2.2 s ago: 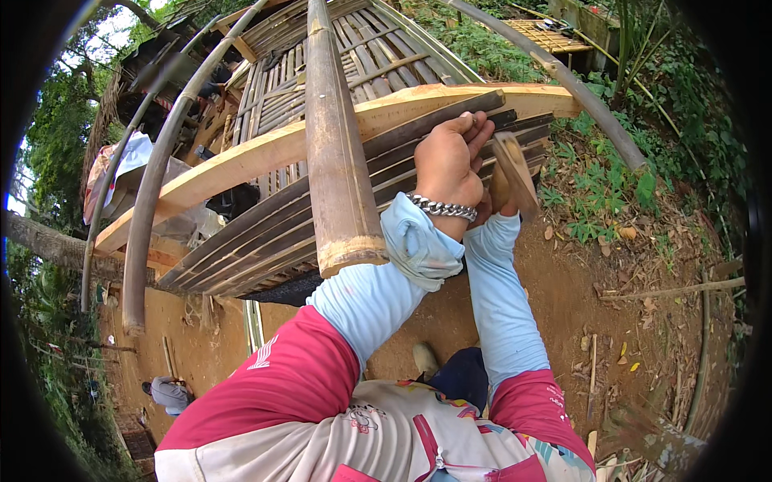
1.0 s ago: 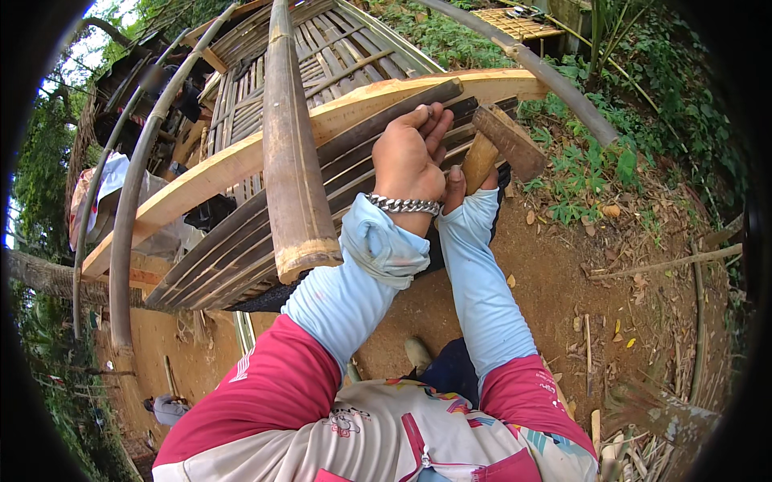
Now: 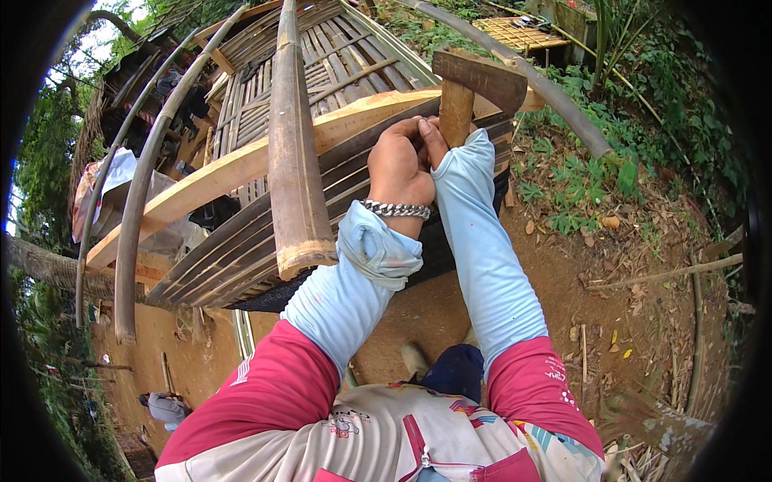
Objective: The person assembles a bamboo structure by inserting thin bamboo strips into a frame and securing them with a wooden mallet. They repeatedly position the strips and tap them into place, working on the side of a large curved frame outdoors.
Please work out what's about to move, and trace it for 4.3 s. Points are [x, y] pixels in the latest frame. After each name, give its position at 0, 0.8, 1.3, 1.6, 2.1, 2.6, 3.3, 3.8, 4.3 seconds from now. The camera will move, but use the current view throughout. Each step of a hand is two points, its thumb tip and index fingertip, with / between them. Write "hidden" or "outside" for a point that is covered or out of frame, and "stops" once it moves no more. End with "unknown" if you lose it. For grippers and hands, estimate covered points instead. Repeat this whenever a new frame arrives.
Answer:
wooden-handled hatchet: [462, 99] [468, 96] [469, 94] [470, 95] [471, 101] stops
left hand: [417, 117]/[431, 117] [410, 135]/[432, 129] [410, 93]/[413, 73] [423, 95]/[405, 97] [407, 118]/[404, 80] [406, 120]/[397, 87] [417, 119]/[424, 102] [418, 121]/[422, 110] [419, 121]/[424, 115]

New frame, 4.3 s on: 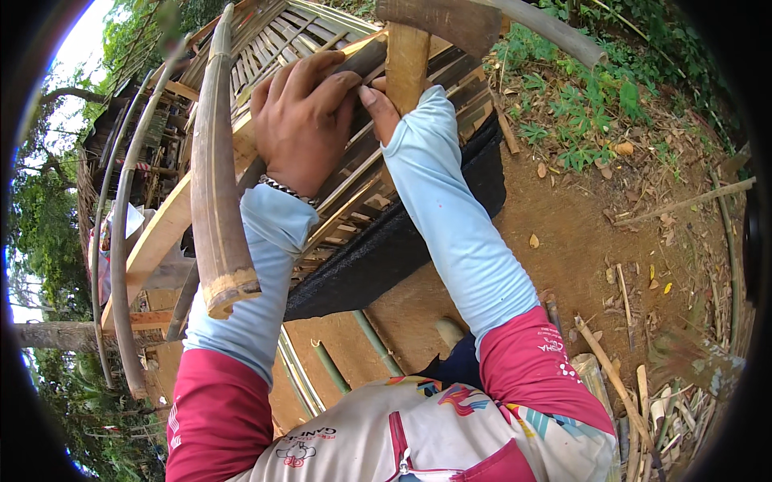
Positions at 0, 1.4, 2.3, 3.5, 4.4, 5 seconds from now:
wooden-handled hatchet: [410, 51] [382, 124] [372, 120] [393, 141] [392, 150] [433, 146]
dark split bamboo strip: [251, 175] [254, 176] [254, 175] [253, 176] [258, 157] [251, 161]
left hand: [347, 90]/[349, 82] [343, 87]/[342, 85] [344, 88]/[342, 85] [343, 89]/[341, 86] [325, 96]/[306, 53] [326, 87]/[312, 65]
right hand: [365, 98]/[380, 92] [366, 180]/[383, 141] [370, 182]/[385, 142] [371, 182]/[395, 147] [371, 207]/[391, 179] [368, 185]/[393, 156]

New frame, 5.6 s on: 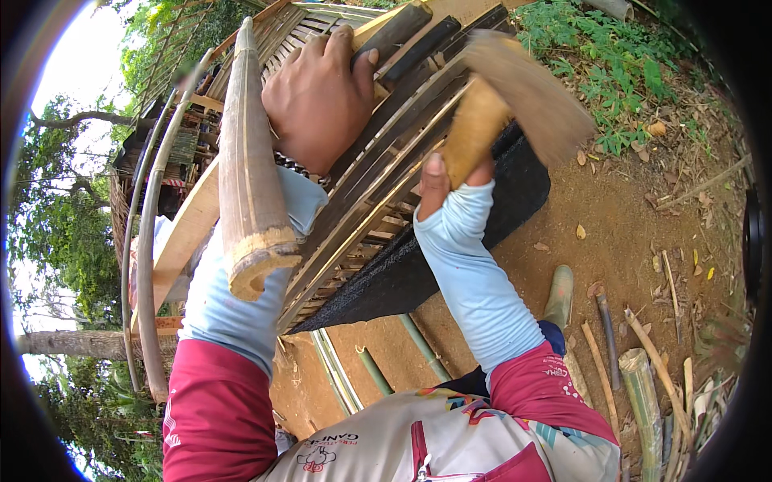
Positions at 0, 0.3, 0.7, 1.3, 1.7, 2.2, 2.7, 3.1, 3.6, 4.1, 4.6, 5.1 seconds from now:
wooden-handled hatchet: [492, 108] [472, 111] [528, 177] [410, 89] [499, 129] [484, 147] [587, 216] [571, 160] [544, 192] [538, 185] [543, 188] hidden
dark split bamboo strip: [289, 135] [292, 136] [294, 136] [293, 140] [299, 136] [326, 157] [356, 192] [369, 209] [328, 212] stops
left hand: [368, 55]/[347, 35] [368, 53]/[347, 34] [369, 54]/[350, 34] [366, 55]/[347, 36] [368, 57]/[350, 36] [372, 61]/[349, 33] [401, 59]/[367, 40] [406, 60]/[369, 45] [374, 180]/[321, 166] [291, 198]/[270, 207] [291, 200]/[263, 205] [491, 372]/[485, 381]
right hand: [432, 159]/[458, 134] [419, 155]/[431, 145] [412, 153]/[433, 130] [401, 145]/[420, 124] [409, 145]/[429, 122] [450, 189]/[464, 174] [583, 262]/[586, 238] [581, 210]/[576, 186] [577, 209]/[565, 192] [577, 207]/[566, 194] [580, 205]/[571, 195] [615, 206]/[610, 201]

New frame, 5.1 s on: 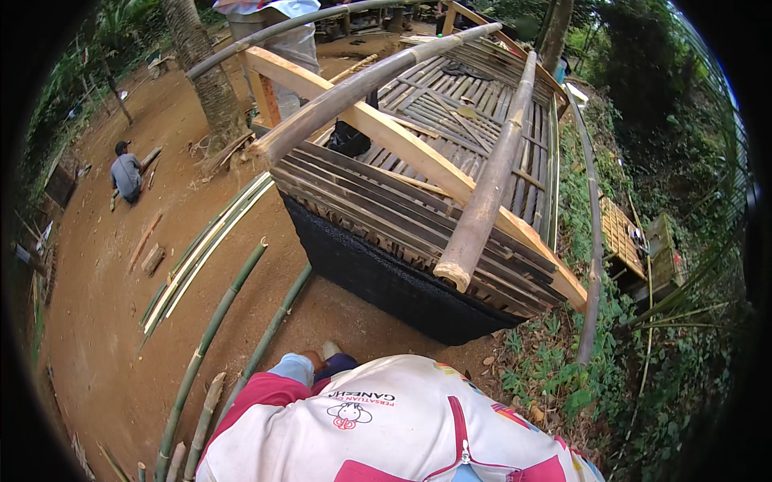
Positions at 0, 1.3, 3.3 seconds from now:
wooden-handled hatchet: hidden [465, 404] [470, 367]
left hand: [327, 364]/[315, 362] [306, 347]/[300, 347] [363, 290]/[367, 283]
right hand: [476, 395]/[477, 391] [465, 426]/[464, 426] [469, 394]/[476, 389]

